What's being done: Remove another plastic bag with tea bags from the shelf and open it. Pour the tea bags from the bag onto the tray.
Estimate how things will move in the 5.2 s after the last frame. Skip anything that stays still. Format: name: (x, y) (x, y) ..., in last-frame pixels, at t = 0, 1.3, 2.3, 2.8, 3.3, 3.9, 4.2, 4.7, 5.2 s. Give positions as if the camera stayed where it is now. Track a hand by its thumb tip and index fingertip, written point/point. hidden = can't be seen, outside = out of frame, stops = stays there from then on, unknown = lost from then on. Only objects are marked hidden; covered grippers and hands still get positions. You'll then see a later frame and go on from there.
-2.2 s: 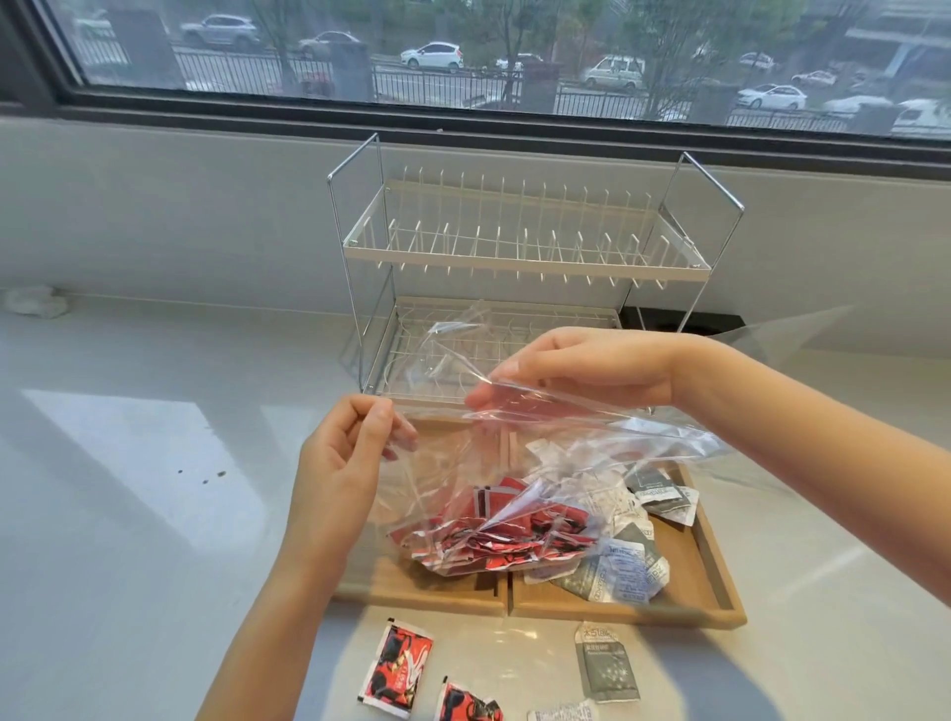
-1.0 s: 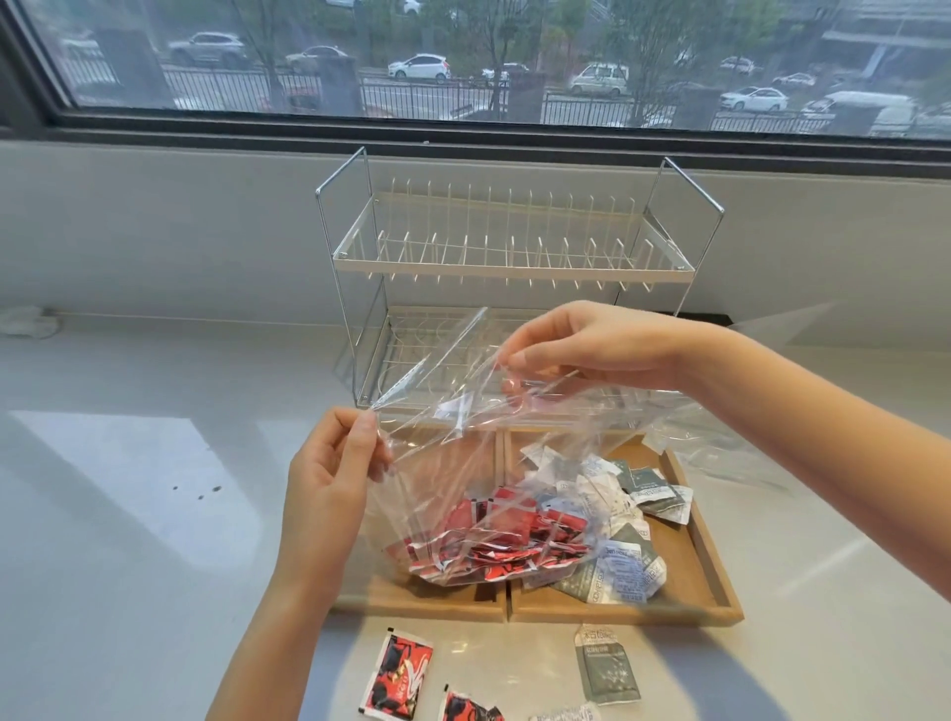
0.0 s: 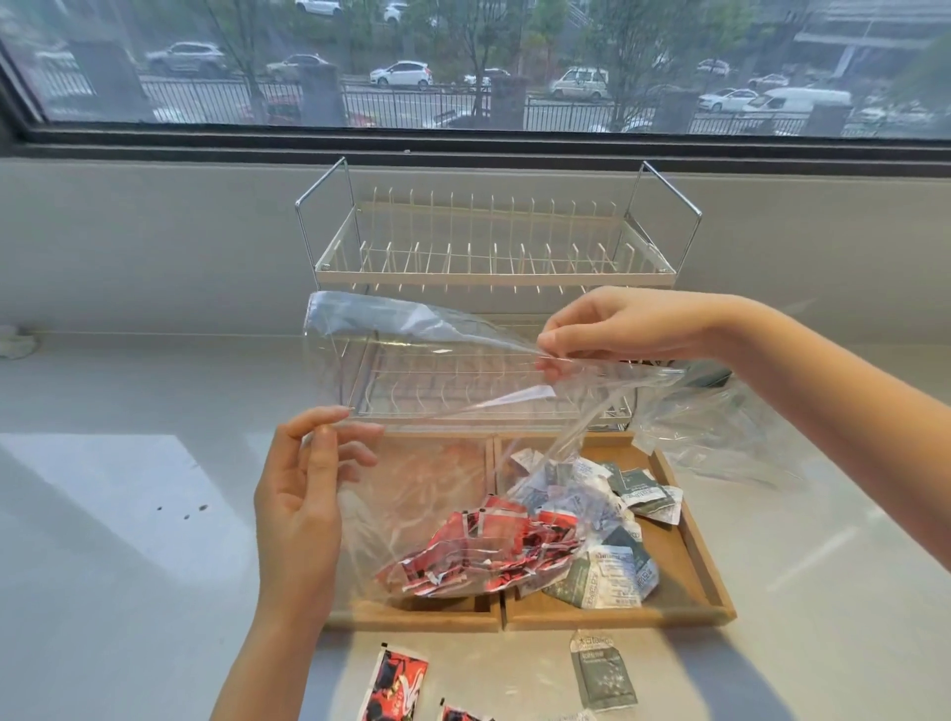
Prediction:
clear plastic bag: (468, 439) (451, 414) (456, 411) (424, 494) (415, 529) (418, 525) (405, 416) (477, 297) (536, 418)
bunch of red tea bags: (483, 550) (471, 540) (471, 529) (441, 581) (431, 579) (427, 504) (420, 502) (420, 512) (420, 512)
left hand: (329, 422)/(355, 417) (292, 408)/(315, 400) (404, 550)/(396, 534) (322, 585)/(340, 578) (328, 658)/(322, 606) (242, 513)/(258, 502) (166, 361)/(185, 358) (260, 270)/(290, 231) (383, 448)/(399, 416)
right hand: (535, 342)/(536, 381) (543, 504)/(553, 452) (556, 510)/(548, 497) (528, 529)/(529, 540) (522, 560)/(526, 539) (551, 424)/(537, 414) (555, 277)/(545, 270) (669, 186)/(658, 153) (680, 427)/(672, 367)

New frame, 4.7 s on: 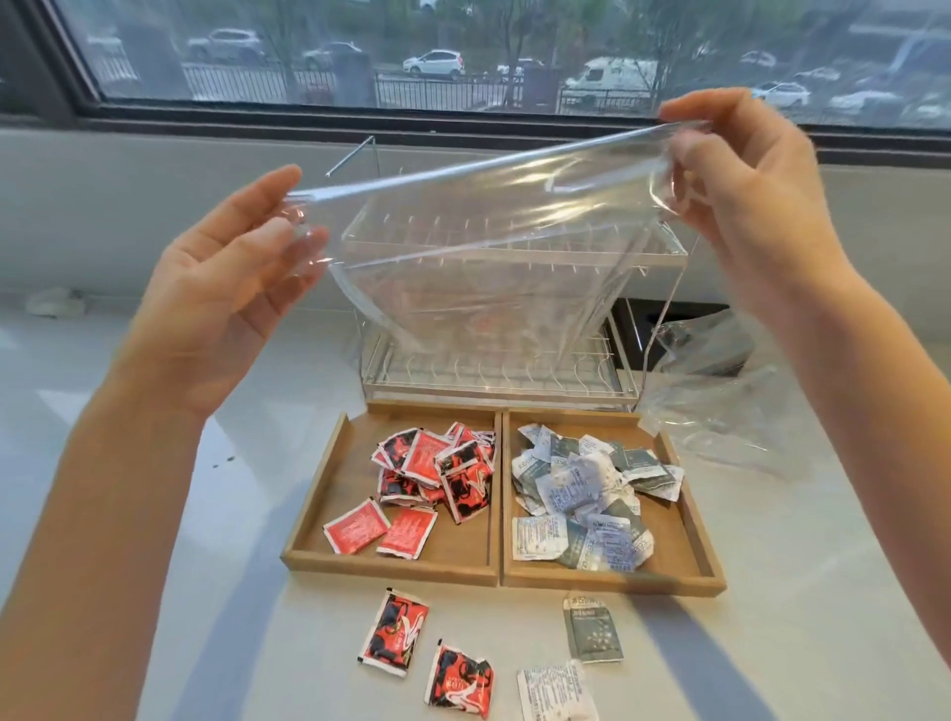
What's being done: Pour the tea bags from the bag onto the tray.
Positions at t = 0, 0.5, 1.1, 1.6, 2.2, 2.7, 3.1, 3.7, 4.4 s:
clear plastic bag: (483, 253) (535, 379) (530, 493) (526, 478) (528, 485) (632, 505) (803, 479) (807, 291) (736, 422)
left hand: (292, 220)/(319, 184) (394, 399)/(410, 370) (404, 552)/(397, 514) (431, 468)/(417, 446) (431, 465)/(443, 438) (529, 419)/(544, 424) (690, 362)/(719, 353) (756, 216)/(745, 188) (676, 342)/(658, 332)
right hand: (666, 156)/(654, 123) (674, 394)/(668, 335) (670, 551)/(654, 520) (629, 479)/(632, 458) (646, 474)/(641, 444) (801, 441)/(793, 437) outside (924, 237)/(898, 245) (804, 363)/(792, 354)

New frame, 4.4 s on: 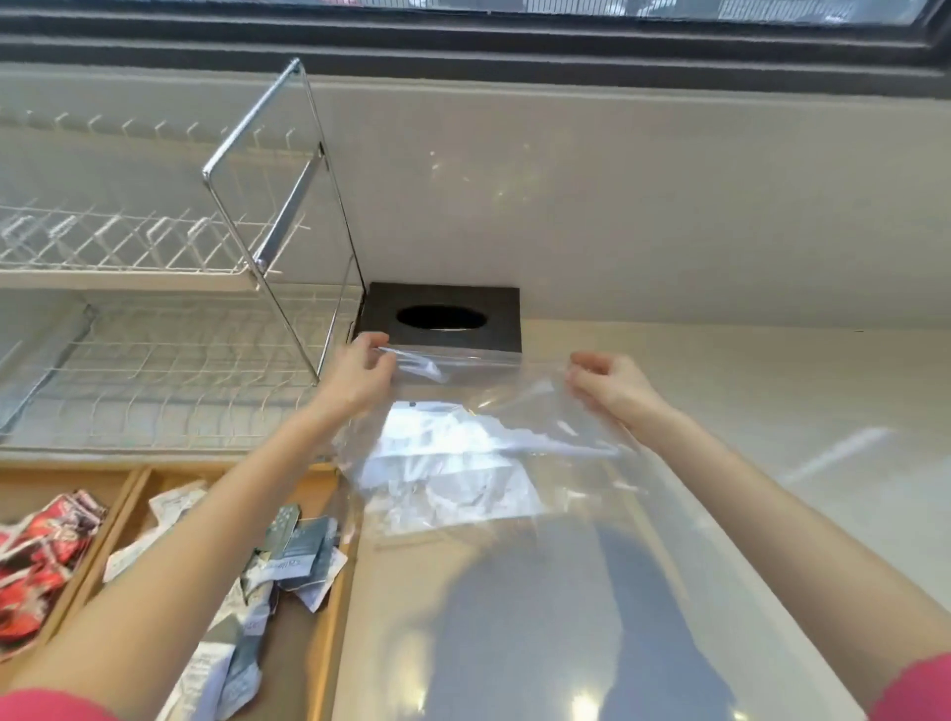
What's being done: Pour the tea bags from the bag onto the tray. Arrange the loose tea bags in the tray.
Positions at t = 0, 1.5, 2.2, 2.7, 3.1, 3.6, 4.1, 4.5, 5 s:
clear plastic bag: (498, 453) (454, 481) (479, 489) stops
white tea bag: outside outside outside outside outside outside (100, 701) stops
gray-green tea bag: outside outside outside outside outside (184, 689) (183, 707) stops
left hand: (391, 363)/(385, 342) (393, 447)/(382, 403) outside/(50, 709) outside outside (52, 708)/(68, 686) outside outside outside
right hand: (568, 384)/(570, 365) (461, 474)/(466, 410) outside outside outside (160, 702)/(164, 671) outside outside outside

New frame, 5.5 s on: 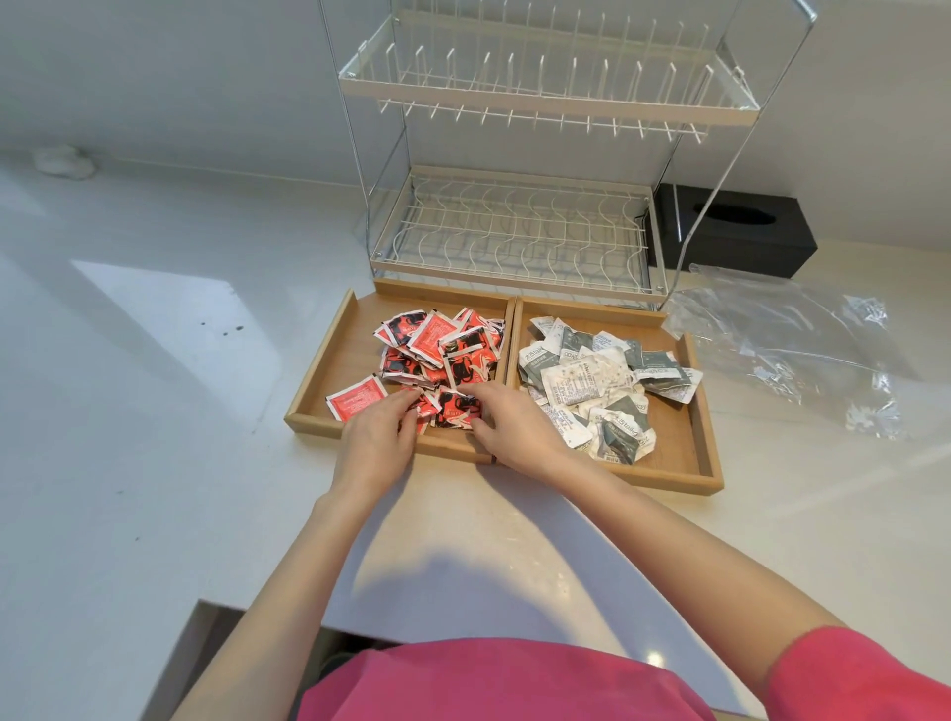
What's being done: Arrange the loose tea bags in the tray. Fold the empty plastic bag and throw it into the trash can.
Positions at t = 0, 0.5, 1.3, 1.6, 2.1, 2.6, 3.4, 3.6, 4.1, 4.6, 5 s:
clear plastic bag: (788, 349) (788, 349) (788, 349) (788, 349) (779, 337) (833, 358) (935, 395) (927, 428) (867, 490) (712, 697) outside
crumpled clear plastic bag: (776, 352) (776, 352) (776, 352) (776, 352) (732, 356) (774, 381) (839, 421) (833, 448) (790, 511) (656, 673) outside
left hand: (411, 408)/(420, 390) (534, 385)/(516, 333) (833, 310)/(799, 274) (804, 282)/(785, 248) (752, 320)/(732, 287) (819, 324)/(782, 326) (835, 391)/(817, 404) (800, 425)/(777, 430) (763, 490)/(746, 476) (620, 684)/(594, 640) outside
right hand: (474, 413)/(456, 380) (579, 384)/(588, 318) (900, 326)/(895, 280) (869, 300)/(859, 260) (809, 331)/(791, 282) (845, 316)/(835, 297) outside outside/(944, 441) (930, 529)/(893, 477) outside/(772, 673) outside

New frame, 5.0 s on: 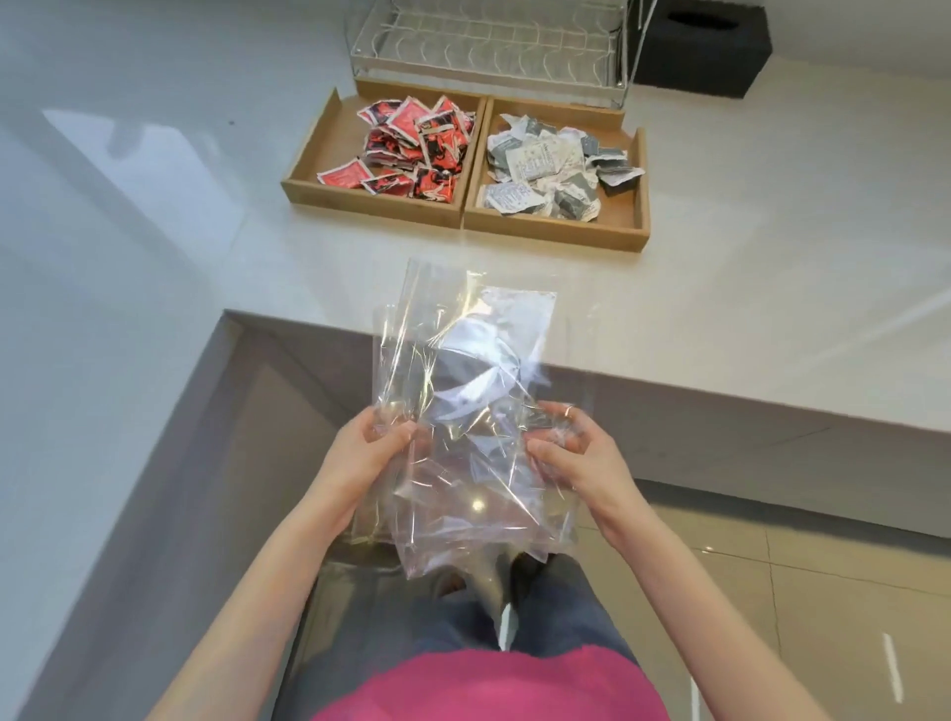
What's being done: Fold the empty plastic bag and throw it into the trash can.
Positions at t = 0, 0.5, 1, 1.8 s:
clear plastic bag: (475, 416) (421, 508) (380, 527) (372, 521)
crumpled clear plastic bag: (473, 439) (418, 522) (380, 538) (372, 527)
left hand: (415, 427)/(413, 414) (378, 500)/(364, 495) (345, 532)/(327, 519) (345, 520)/(334, 520)
right hand: (529, 446)/(533, 409) (462, 495)/(469, 456) (409, 516)/(407, 499) (390, 507)/(401, 503)

